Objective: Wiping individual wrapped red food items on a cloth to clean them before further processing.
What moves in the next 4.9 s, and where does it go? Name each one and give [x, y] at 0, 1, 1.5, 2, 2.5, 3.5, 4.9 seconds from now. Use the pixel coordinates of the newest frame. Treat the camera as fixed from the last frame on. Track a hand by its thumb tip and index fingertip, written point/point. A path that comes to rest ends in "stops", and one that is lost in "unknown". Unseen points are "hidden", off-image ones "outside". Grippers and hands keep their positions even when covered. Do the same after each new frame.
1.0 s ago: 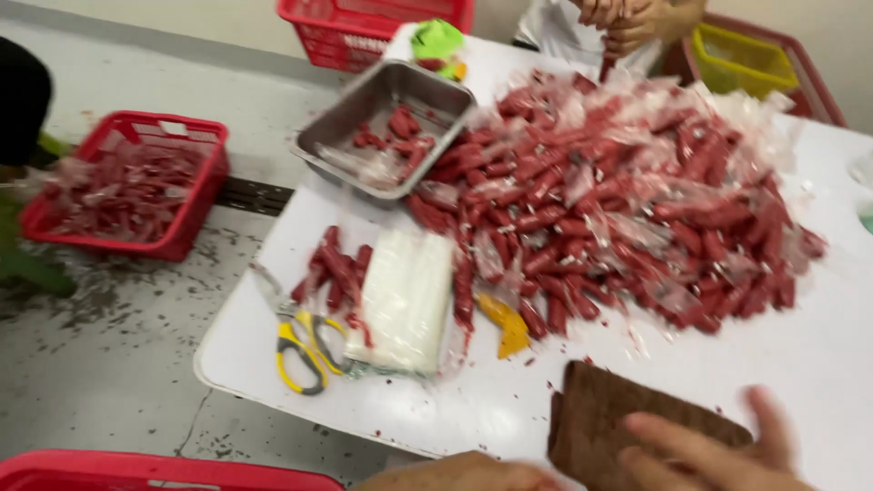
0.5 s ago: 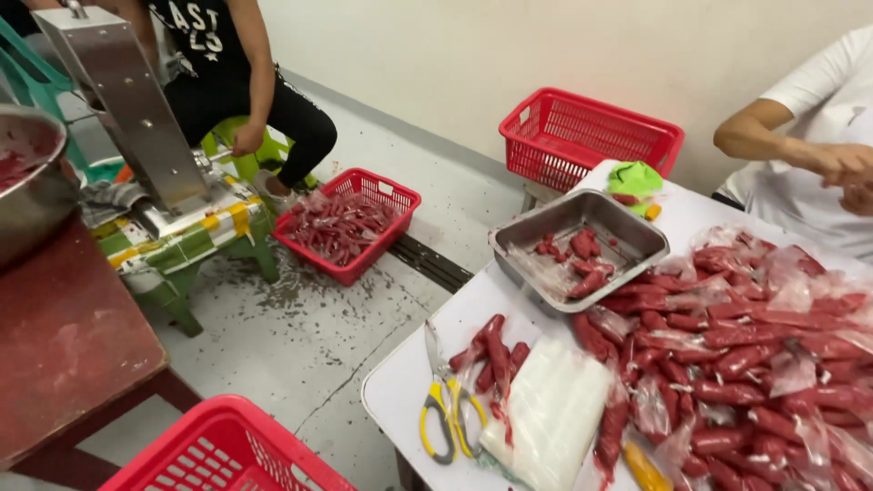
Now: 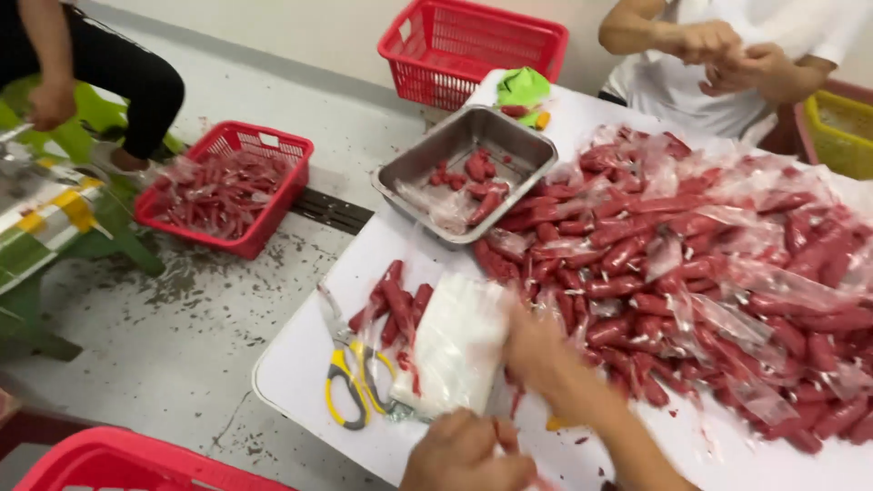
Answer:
right hand: [498, 333]/[489, 297] outside outside outside outside outside outside

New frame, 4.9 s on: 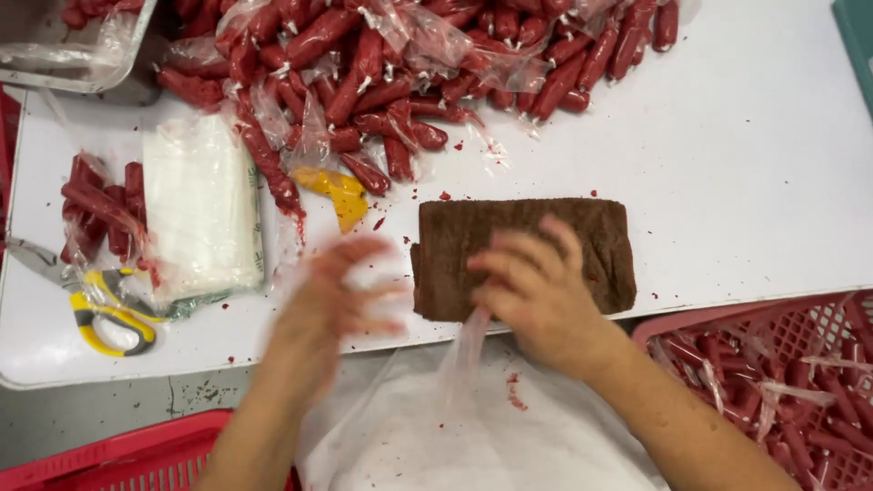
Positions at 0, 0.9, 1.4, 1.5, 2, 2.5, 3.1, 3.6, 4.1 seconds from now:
wrapped red sausage: [486, 293] [466, 242] [501, 297] [500, 284] [497, 275] [509, 257] hidden hidden hidden
wrapped red sausage: [477, 48] [477, 48] [477, 48] [477, 48] [477, 48] [477, 48] [455, 31] [516, 210] [498, 237]
left hand: [345, 312]/[335, 248] [482, 276]/[488, 298] [516, 330]/[500, 283] [519, 323]/[499, 290] [516, 294]/[502, 273] [507, 270]/[513, 255] [511, 107]/[529, 51] [537, 79]/[532, 79] [509, 157]/[496, 185]
right hand: [489, 290]/[478, 298] [499, 258]/[495, 258] [508, 297]/[499, 307] [505, 299]/[495, 299] [495, 283]/[496, 280] [500, 269]/[519, 238] [666, 394]/[644, 364] [509, 124]/[482, 127] [516, 236]/[516, 263]

